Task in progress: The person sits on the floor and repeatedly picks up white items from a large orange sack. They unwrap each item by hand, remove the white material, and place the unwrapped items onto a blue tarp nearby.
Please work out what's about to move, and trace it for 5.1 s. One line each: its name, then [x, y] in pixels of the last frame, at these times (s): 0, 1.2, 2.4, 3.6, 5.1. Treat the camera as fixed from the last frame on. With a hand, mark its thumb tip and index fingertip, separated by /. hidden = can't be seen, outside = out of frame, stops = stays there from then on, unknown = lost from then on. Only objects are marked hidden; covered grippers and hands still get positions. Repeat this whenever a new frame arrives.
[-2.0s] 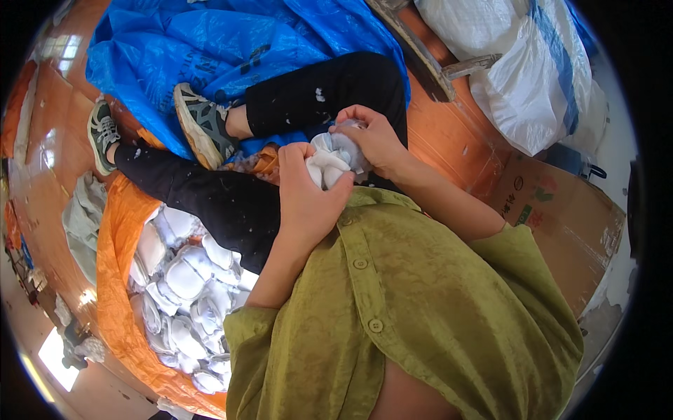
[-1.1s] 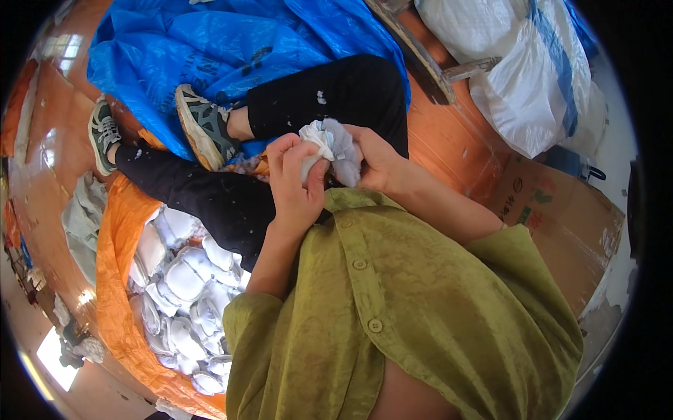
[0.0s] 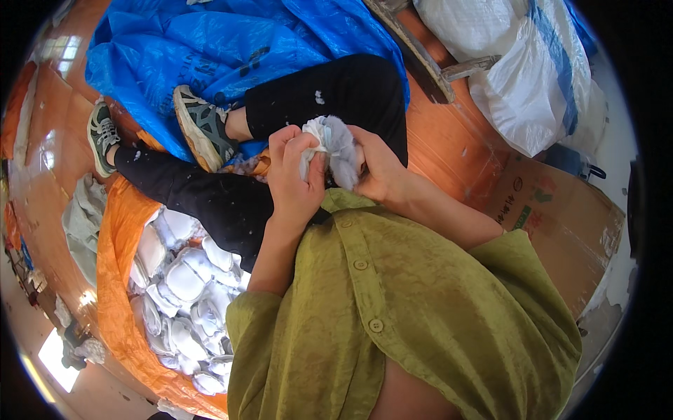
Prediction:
grey and white plush toy skin: [330, 149] [332, 146] [340, 111] [333, 107] [313, 102]
left hand: [319, 152]/[315, 142] [344, 178]/[344, 173] [326, 130]/[317, 120] [340, 160]/[311, 133] [311, 131]/[308, 133]
right hand: [346, 124]/[321, 132] [336, 145]/[343, 126] [340, 129]/[358, 79] [332, 81]/[322, 92] [315, 113]/[324, 93]

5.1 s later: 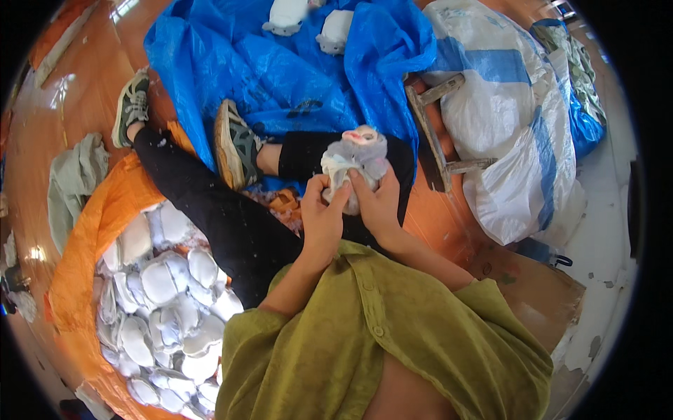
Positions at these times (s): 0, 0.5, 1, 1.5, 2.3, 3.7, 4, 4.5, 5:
left hand: [345, 186]/[340, 186] [327, 189]/[325, 178] [347, 191]/[335, 179] [346, 193]/[334, 181] [351, 193]/[339, 178] [341, 170]/[334, 169] [353, 176]/[345, 168] [341, 173]/[333, 165] [359, 184]/[352, 173]
right hand: [353, 172]/[362, 158] [341, 189]/[352, 169] [344, 175]/[343, 158] [355, 184]/[350, 167] [351, 178]/[347, 170] [351, 184]/[354, 180] [359, 178]/[366, 168] [353, 180]/[360, 171] [357, 175]/[365, 170]

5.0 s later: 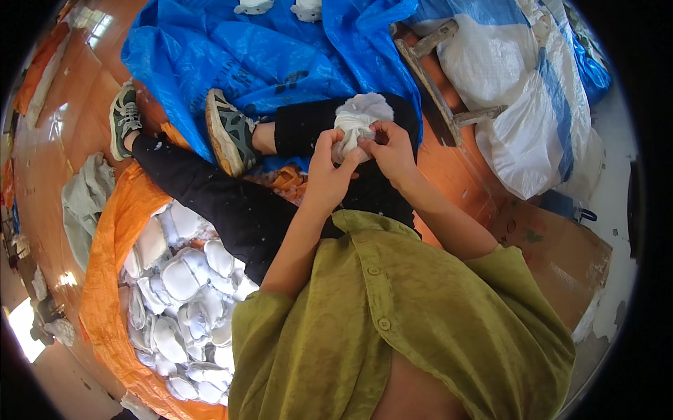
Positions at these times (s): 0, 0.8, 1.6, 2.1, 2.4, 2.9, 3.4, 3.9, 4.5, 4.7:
grey and white plush toy skin: [357, 123] [342, 119] [357, 109] [357, 110] [348, 121] [357, 143] [344, 132] [346, 134] [350, 156] [363, 140]
left hand: [357, 148]/[349, 138] [327, 133]/[319, 135] [352, 140]/[343, 128] [343, 134]/[331, 129] [334, 134]/[322, 132] [333, 151]/[327, 138] [329, 132]/[319, 127] [324, 143]/[323, 118] [331, 160]/[338, 125] [316, 152]/[304, 133]
right hand: [355, 139]/[364, 133] [342, 147]/[349, 138] [358, 125]/[368, 124] [353, 136]/[363, 131] [343, 145]/[352, 135] [369, 140]/[355, 114] [351, 149]/[359, 125] [356, 159]/[367, 130] [354, 185]/[346, 142] [369, 160]/[372, 120]

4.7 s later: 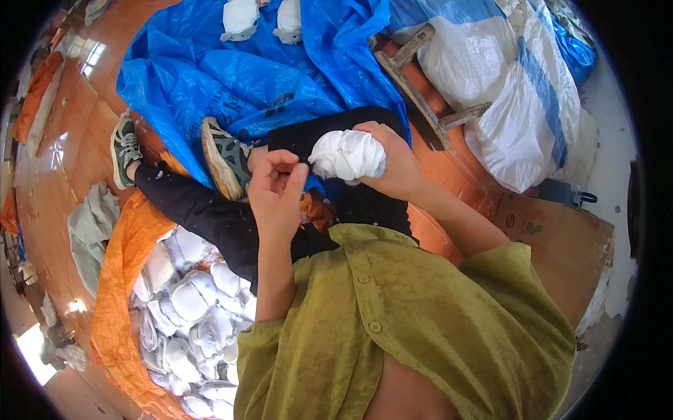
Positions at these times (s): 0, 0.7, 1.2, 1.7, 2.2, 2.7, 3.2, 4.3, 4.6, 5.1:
grey and white plush toy skin: [348, 155] [357, 181] [358, 181] [380, 189] [375, 200] [360, 181] [350, 181] [343, 160] [352, 155] [335, 155]
left hand: [304, 171]/[292, 155] [348, 179]/[343, 167] [342, 177]/[330, 160] [365, 197]/[360, 174] [360, 203]/[358, 180] [343, 192]/[334, 177] [340, 187]/[330, 170] [360, 168]/[332, 157] [363, 169]/[344, 159] [334, 156]/[320, 155]
right hand: [356, 174]/[355, 135] [365, 192]/[349, 167] [369, 192]/[358, 166] [369, 197]/[370, 162] [369, 197]/[368, 178] [350, 188]/[342, 155] [338, 183]/[331, 175] [335, 166]/[337, 151] [340, 165]/[342, 152] [339, 175]/[341, 165]

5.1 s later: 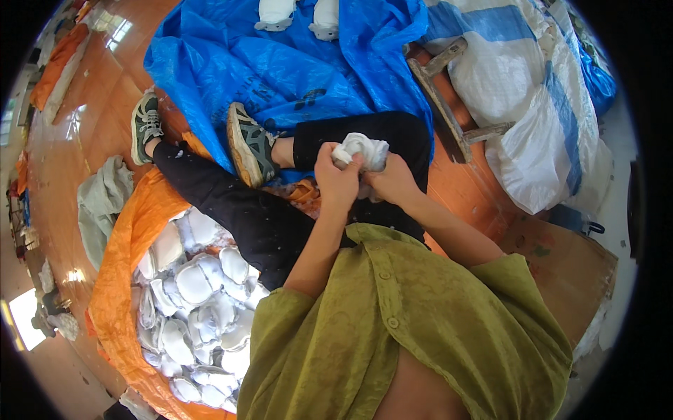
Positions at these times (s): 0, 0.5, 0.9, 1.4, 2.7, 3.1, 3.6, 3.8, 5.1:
grey and white plush toy skin: [361, 155] [359, 157] [359, 159] [364, 167] [363, 172] [366, 163] [361, 162] [369, 165] [358, 156]
left hand: [360, 155]/[346, 153] [354, 158]/[346, 153] [352, 157]/[345, 155] [353, 163]/[352, 158] [351, 167]/[340, 163] [349, 161]/[339, 160] [332, 164]/[331, 154] [345, 169]/[341, 161] [311, 169]/[327, 161]
right hand: [363, 175]/[365, 165] [371, 179]/[377, 165] [369, 183]/[377, 168] [369, 163]/[370, 147] [371, 164]/[371, 165] [372, 164]/[373, 157] [373, 168]/[373, 152] [382, 161]/[382, 148] [374, 173]/[384, 146]

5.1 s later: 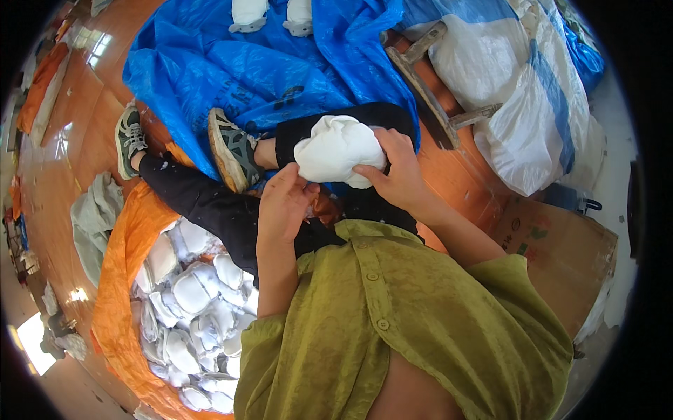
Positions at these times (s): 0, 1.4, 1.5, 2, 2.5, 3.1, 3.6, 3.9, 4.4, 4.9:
grey and white plush toy skin: [340, 152] [344, 187] [343, 190] [330, 185] [348, 200] [359, 173] [353, 182] [352, 176] [347, 186] [359, 144]
left hand: [292, 170]/[309, 160] [317, 157]/[324, 166] [300, 154]/[312, 162] [309, 159]/[310, 180] [310, 159]/[321, 185] [326, 169]/[331, 172] [363, 195]/[349, 167] [352, 178]/[345, 161] [327, 167]/[325, 177] [368, 182]/[367, 176]
right hand: [357, 169]/[366, 140] [358, 180]/[353, 191] [366, 191]/[371, 209] [350, 182]/[347, 173] [349, 184]/[340, 197] [371, 146]/[367, 149] [369, 142]/[353, 136] [359, 164]/[349, 159] [344, 195]/[341, 190] [368, 136]/[361, 129]

